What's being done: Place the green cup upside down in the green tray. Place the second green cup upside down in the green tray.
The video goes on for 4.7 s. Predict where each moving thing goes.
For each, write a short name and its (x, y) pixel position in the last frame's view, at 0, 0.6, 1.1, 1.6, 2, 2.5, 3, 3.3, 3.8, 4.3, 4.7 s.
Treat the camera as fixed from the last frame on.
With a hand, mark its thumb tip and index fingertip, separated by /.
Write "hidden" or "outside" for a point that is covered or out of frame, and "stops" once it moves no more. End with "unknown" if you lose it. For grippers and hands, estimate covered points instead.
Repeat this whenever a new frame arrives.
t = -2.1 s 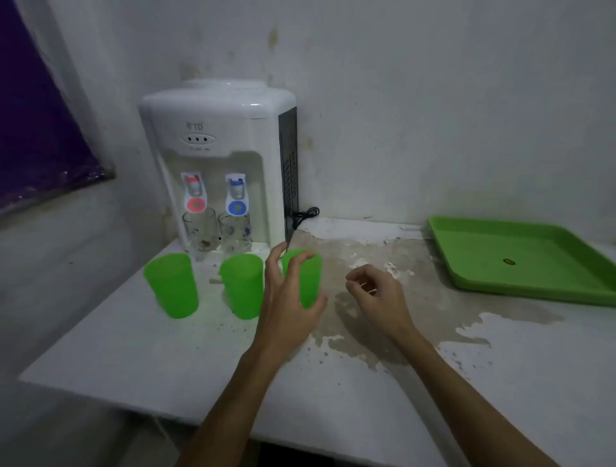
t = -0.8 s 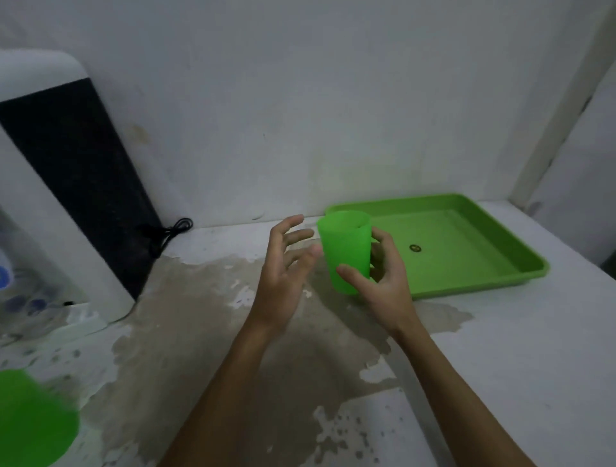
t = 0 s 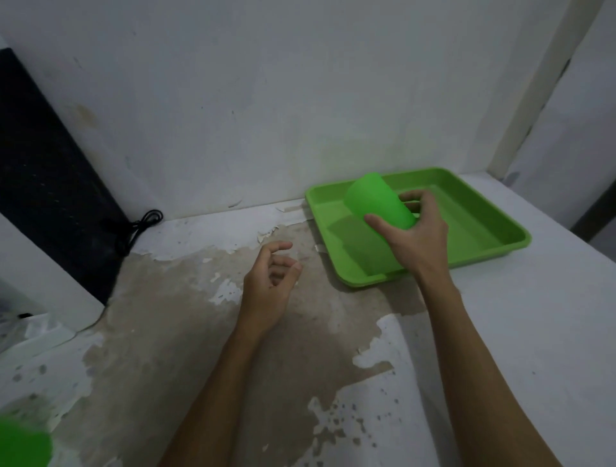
green plastic cup: (379, 204) (367, 237) (362, 242) stops
green plastic cup: (23, 446) (23, 446) (23, 446) (23, 446) (23, 446) (23, 446) (44, 441) (144, 328) (298, 221) (426, 182) (442, 207)
left hand: (296, 265)/(291, 246) (291, 263)/(291, 253) (292, 265)/(293, 255) (294, 277)/(298, 274) (152, 308)/(155, 303) outside (29, 381)/(18, 362) (137, 277)/(133, 266) (284, 193)/(279, 186) (358, 230)/(341, 208) (388, 257)/(357, 211)
right hand: (367, 214)/(398, 199) (346, 238)/(377, 197) (342, 249)/(368, 210) (332, 214)/(348, 200) (178, 281)/(184, 281) (88, 343)/(86, 351) (103, 341)/(103, 349) (149, 293)/(142, 310) (306, 189)/(310, 191) (425, 161)/(454, 153) (430, 196)/(466, 176)

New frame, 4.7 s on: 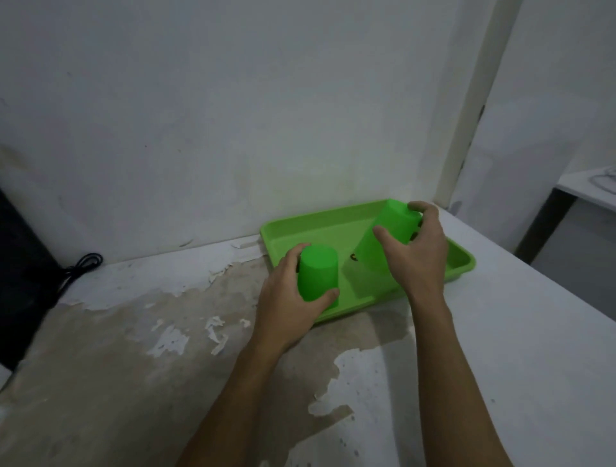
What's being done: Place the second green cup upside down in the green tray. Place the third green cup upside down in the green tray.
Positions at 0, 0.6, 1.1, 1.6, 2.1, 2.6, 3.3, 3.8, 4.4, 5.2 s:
green plastic cup: (387, 236) (378, 258) stops
green plastic cup: outside outside outside outside outside outside outside (111, 322) (415, 232) (440, 236)
left hand: (339, 289)/(307, 244) (337, 291)/(300, 245) (338, 292)/(302, 247) (294, 278)/(285, 251) (92, 336)/(97, 329) outside outside (126, 297)/(93, 275) (287, 258)/(288, 247) (326, 295)/(297, 259)
right hand: (375, 225)/(406, 206) (363, 260)/(389, 233) (360, 260)/(390, 234) (332, 214)/(341, 212) (142, 301)/(141, 309) outside outside (171, 283)/(148, 294) (415, 211)/(440, 207) (428, 232)/(465, 208)

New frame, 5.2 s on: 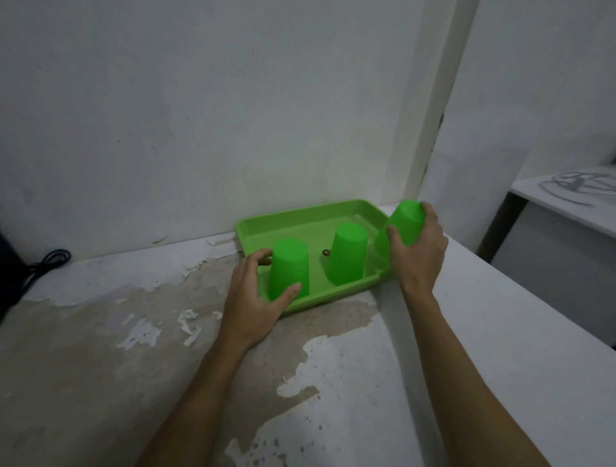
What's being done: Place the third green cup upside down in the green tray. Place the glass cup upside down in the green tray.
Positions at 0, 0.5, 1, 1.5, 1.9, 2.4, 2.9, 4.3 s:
green plastic cup: (400, 229) (397, 240) (397, 241) (371, 247) stops
glass mug with blue print: outside outside outside outside outside outside outside (89, 276)
left hand: (297, 285)/(270, 252) (295, 285)/(271, 253) (285, 279)/(266, 253) (175, 304)/(172, 303) outside outside outside (119, 273)/(83, 303)
right hand: (390, 227)/(424, 205) (390, 241)/(416, 217) (380, 251)/(408, 226) (213, 272)/(207, 270) (60, 349)/(48, 354) (34, 370)/(27, 377) (36, 368)/(26, 376) (138, 255)/(105, 268)

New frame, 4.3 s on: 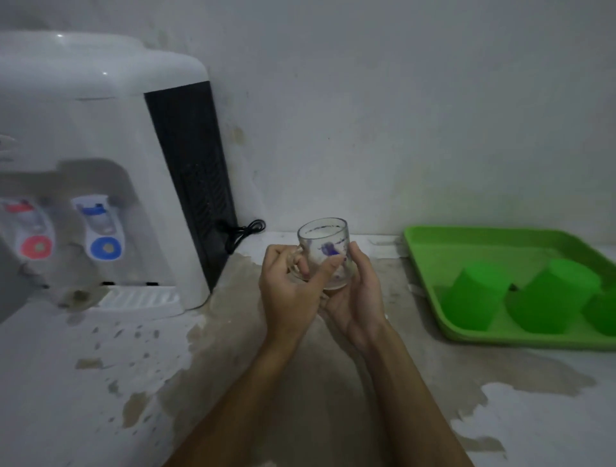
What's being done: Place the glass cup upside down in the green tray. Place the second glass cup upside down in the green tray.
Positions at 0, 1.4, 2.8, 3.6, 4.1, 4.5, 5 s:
glass mug with blue print: (324, 253) (430, 237) stops
clear glass mug: (63, 282) (63, 282) (63, 282) (63, 282) (62, 277) (71, 320) (261, 280)
left hand: (336, 256)/(307, 273) (341, 263)/(340, 267) (305, 279)/(307, 275) (83, 298)/(8, 287) (89, 276)/(45, 262) (89, 313)/(61, 299) (284, 296)/(253, 257)
right hand: (345, 243)/(310, 246) (428, 236)/(439, 222) (335, 265)/(330, 270) (191, 329)/(188, 338) (191, 331)/(188, 341) (218, 319)/(212, 329) (300, 267)/(278, 285)

